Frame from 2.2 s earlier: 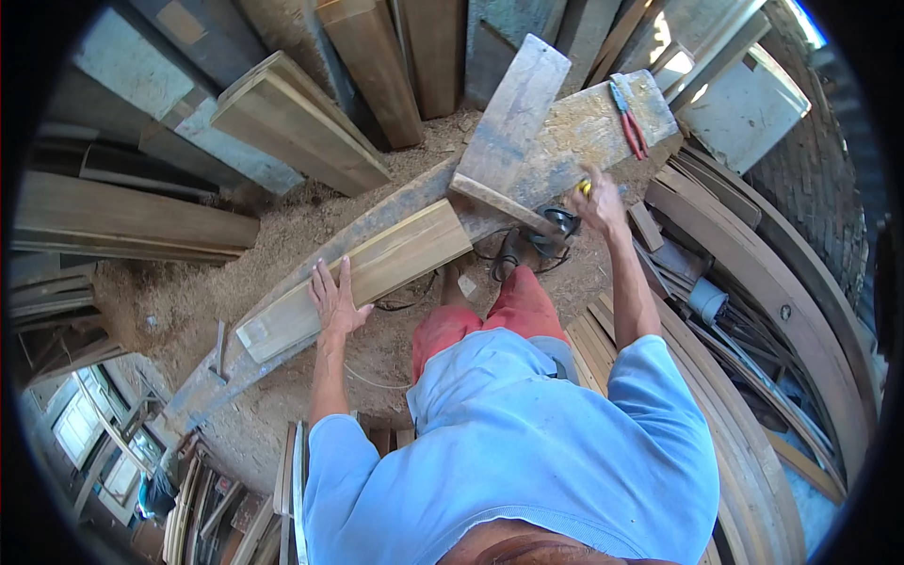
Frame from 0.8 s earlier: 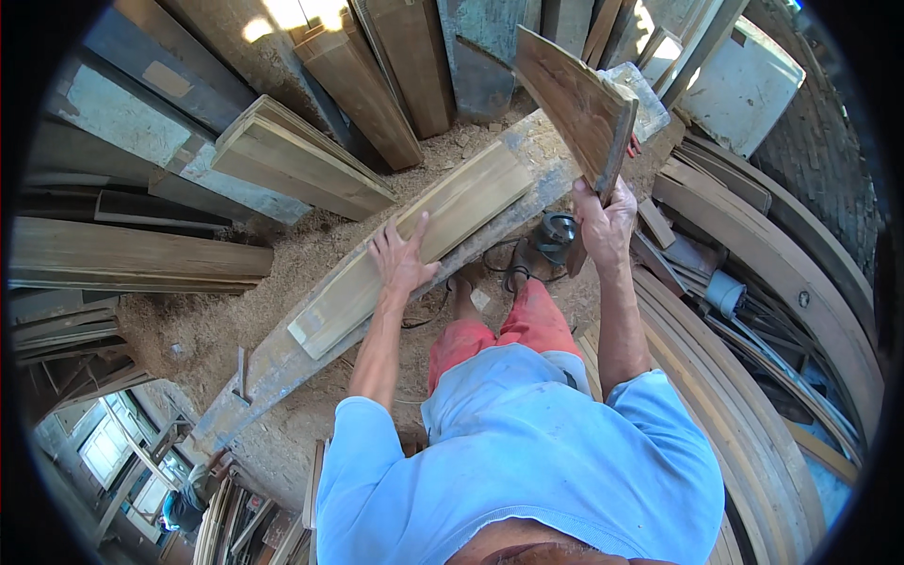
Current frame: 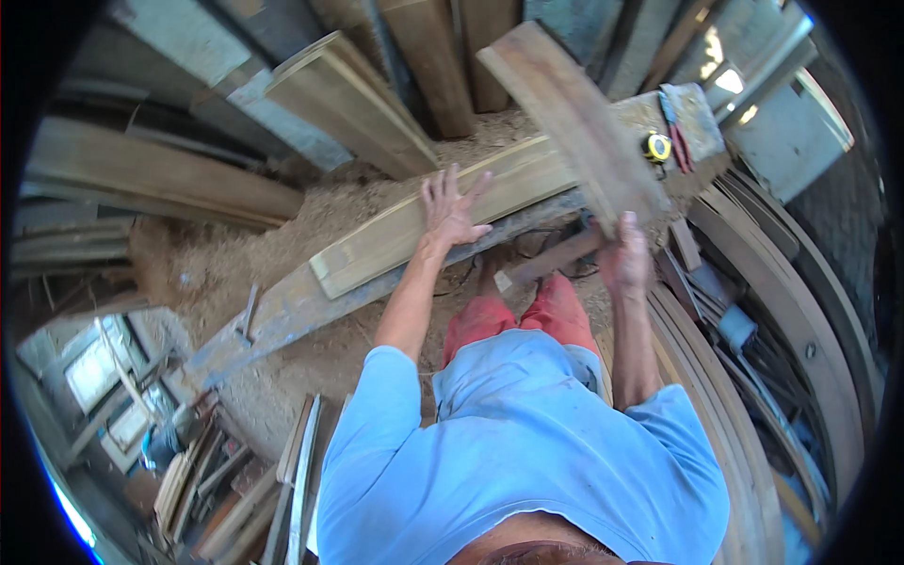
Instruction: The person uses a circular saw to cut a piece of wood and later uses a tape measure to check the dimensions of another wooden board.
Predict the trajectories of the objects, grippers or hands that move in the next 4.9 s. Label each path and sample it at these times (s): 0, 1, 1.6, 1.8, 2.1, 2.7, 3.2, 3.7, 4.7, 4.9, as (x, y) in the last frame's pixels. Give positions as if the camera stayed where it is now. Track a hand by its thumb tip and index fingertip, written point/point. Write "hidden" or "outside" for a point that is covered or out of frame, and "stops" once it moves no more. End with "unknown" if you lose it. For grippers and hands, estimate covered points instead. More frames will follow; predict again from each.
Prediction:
wooden T-square cutting guide: (579, 130) (513, 129) stops
teal circular saw: (596, 234) (596, 234) (596, 234) (596, 234) (596, 234) (596, 234) hidden hidden (637, 317) (636, 339)
left hand: (487, 230)/(489, 172) (487, 246)/(515, 213) (488, 247)/(512, 208) (492, 244)/(499, 183) (489, 244)/(497, 183) (481, 245)/(495, 182) (484, 253)/(486, 193) (477, 260)/(482, 196) (484, 235)/(495, 178) (487, 235)/(494, 177)
right hand: (630, 214)/(614, 201) (539, 205)/(536, 208) (540, 204)/(535, 207) (538, 204)/(534, 211) (535, 204)/(533, 216) (562, 240)/(560, 252) (562, 263)/(567, 264) (583, 256)/(588, 253) (626, 318)/(629, 318) (627, 341)/(632, 333)

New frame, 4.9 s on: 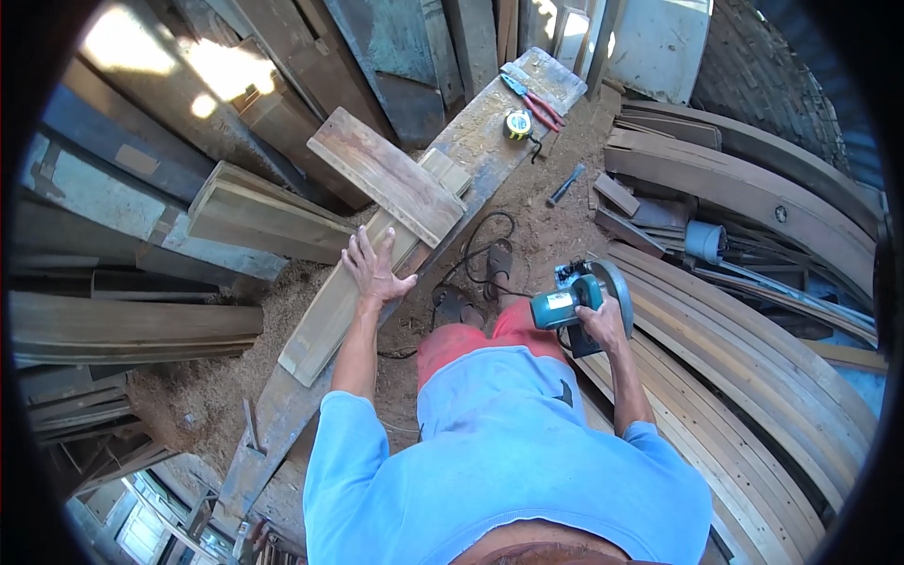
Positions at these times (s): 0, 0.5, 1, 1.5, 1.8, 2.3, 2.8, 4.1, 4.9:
teal circular saw: (581, 302) (512, 229) (498, 224) (520, 210) (550, 208) (548, 234) (480, 229) (442, 231) (432, 220)
left hand: (411, 279)/(391, 227) (410, 281)/(390, 229) (413, 282)/(376, 240) (413, 282)/(378, 242) (410, 284)/(375, 245) (413, 283)/(377, 241) stops
right hand: (580, 309)/(583, 299) (517, 259)/(516, 236) (503, 250)/(501, 229) (610, 273)/(577, 236) (654, 281)/(616, 241) (556, 255)/(551, 242) (493, 252)/(489, 237) (456, 258)/(449, 244) (443, 247)/(435, 234)

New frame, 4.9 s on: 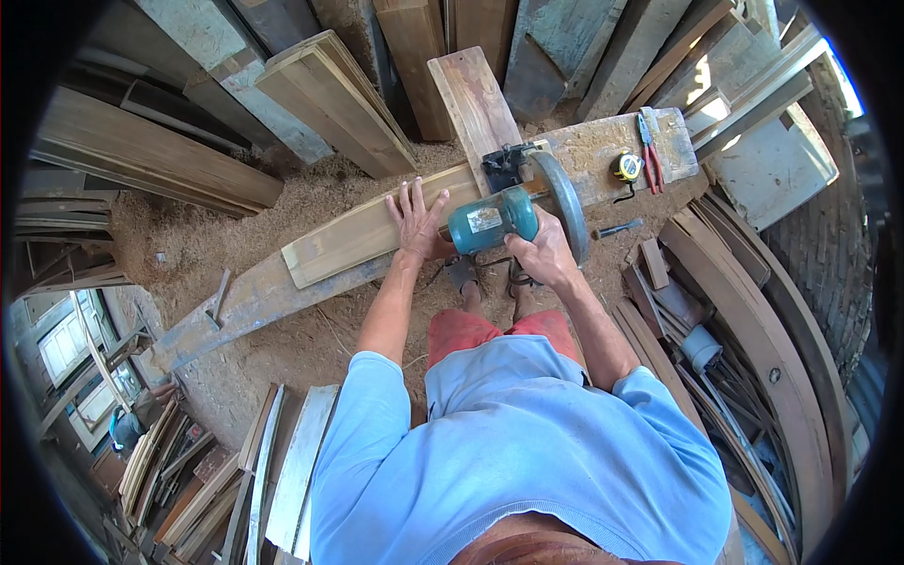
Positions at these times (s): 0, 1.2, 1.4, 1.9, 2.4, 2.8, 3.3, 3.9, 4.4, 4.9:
teal circular saw: (517, 209) (584, 257) (583, 256) (581, 255) (578, 255) (568, 252) (558, 245) (530, 237) (520, 221) (515, 206)
right hand: (513, 239)/(512, 222) (581, 284)/(581, 270) (579, 284)/(580, 268) (579, 284)/(579, 268) (577, 291)/(578, 276) (571, 290)/(573, 278) (557, 283)/(561, 270) (531, 275)/(528, 257) (520, 256)/(516, 237) (514, 240)/(509, 221)

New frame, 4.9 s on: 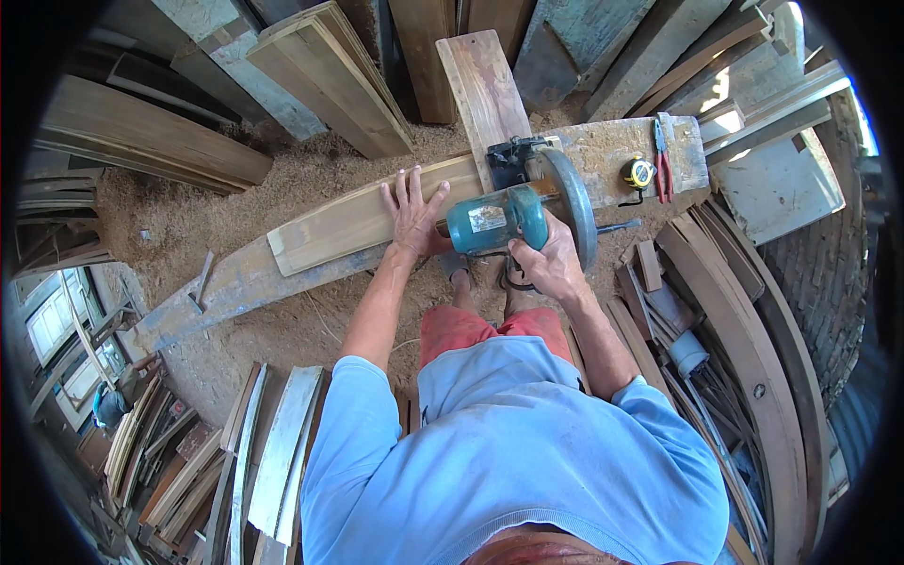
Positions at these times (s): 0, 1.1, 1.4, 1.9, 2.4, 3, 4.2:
teal circular saw: (521, 208) (568, 264) (591, 275) (560, 248) (527, 227) (516, 194) (509, 160)
right hand: (518, 245)/(513, 223) (568, 302)/(569, 276) (587, 306)/(591, 281) (557, 286)/(557, 269) (523, 265)/(520, 245) (512, 224)/(511, 208) (501, 182)/(506, 174)

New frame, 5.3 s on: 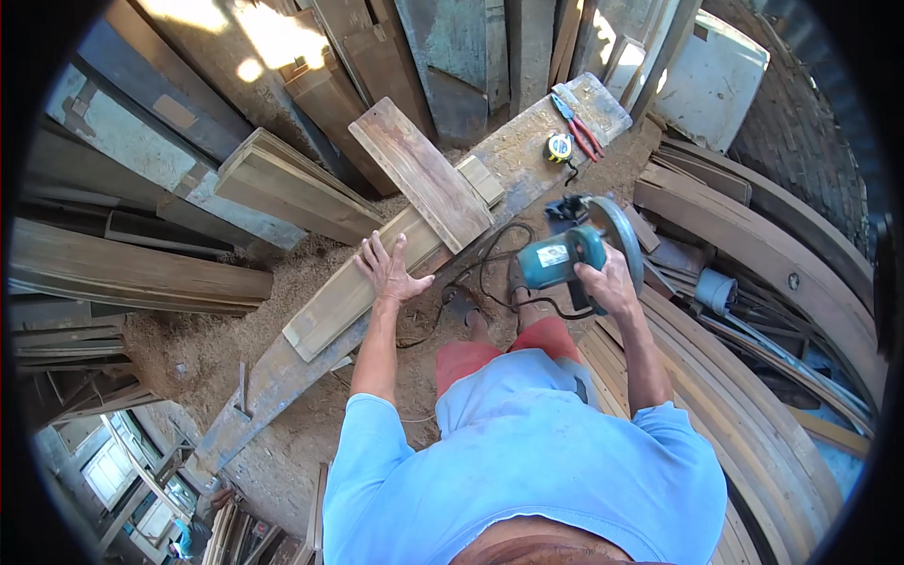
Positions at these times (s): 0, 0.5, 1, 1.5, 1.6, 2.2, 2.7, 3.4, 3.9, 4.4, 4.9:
teal circular saw: (582, 251) (585, 285) (565, 265) (582, 263) (584, 263) (560, 261) (536, 259) stops
small wooden offcut block: (480, 179) (480, 179) (480, 179) (480, 179) (480, 179) (480, 179) (480, 179) (482, 172) (535, 235) (570, 230) (636, 199)
left hand: (428, 281)/(404, 232) (425, 284)/(401, 236) (426, 290)/(403, 240) (420, 295)/(401, 240) (419, 294)/(401, 239) (422, 288)/(403, 237) (424, 292)/(399, 241) (429, 287)/(405, 237) (426, 284)/(403, 236) (426, 284)/(397, 235) (416, 312)/(378, 300)
right hand: (576, 267)/(576, 247) (580, 294)/(583, 287) (560, 279)/(564, 269) (563, 274)/(566, 270) (565, 273)/(568, 270) (543, 272)/(548, 270) (533, 274)/(542, 272) (482, 190)/(491, 178) (531, 233)/(545, 210) (577, 227)/(586, 213) (639, 190)/(637, 195)

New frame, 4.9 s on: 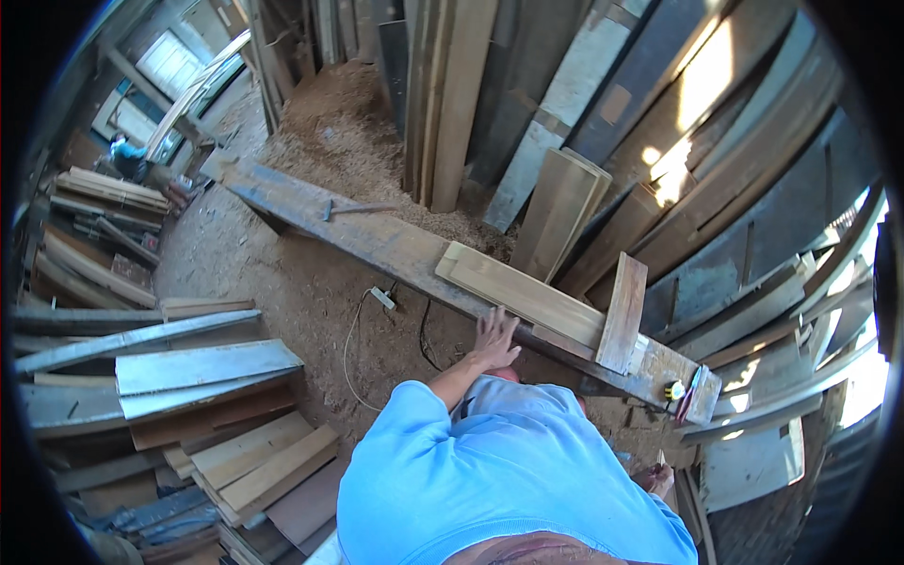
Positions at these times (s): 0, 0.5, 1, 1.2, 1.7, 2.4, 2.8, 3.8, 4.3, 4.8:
light wooden plank: (540, 301) (540, 301) (532, 304) (550, 304) (509, 287) stops
small wooden offcut block: (660, 463) (636, 443) (608, 418) (595, 407) hidden hidden hidden hidden hidden hidden
left hand: (514, 353)/(512, 319) (461, 374)/(444, 359) (546, 345)/(558, 308) (539, 349)/(557, 316) (516, 341)/(527, 307) (508, 347)/(523, 315) (514, 339)/(534, 312) (528, 322)/(534, 300) (440, 412)/(436, 420) (379, 404)/(381, 406)
right hand: (664, 463)/(660, 464) (657, 380)/(659, 378) (580, 371)/(592, 358) (600, 412)/(610, 403) (666, 443)/(660, 443) (535, 282)/(541, 270) (548, 299)/(554, 289) (550, 294)/(553, 285) (504, 305)/(504, 296) (426, 300)/(431, 300)

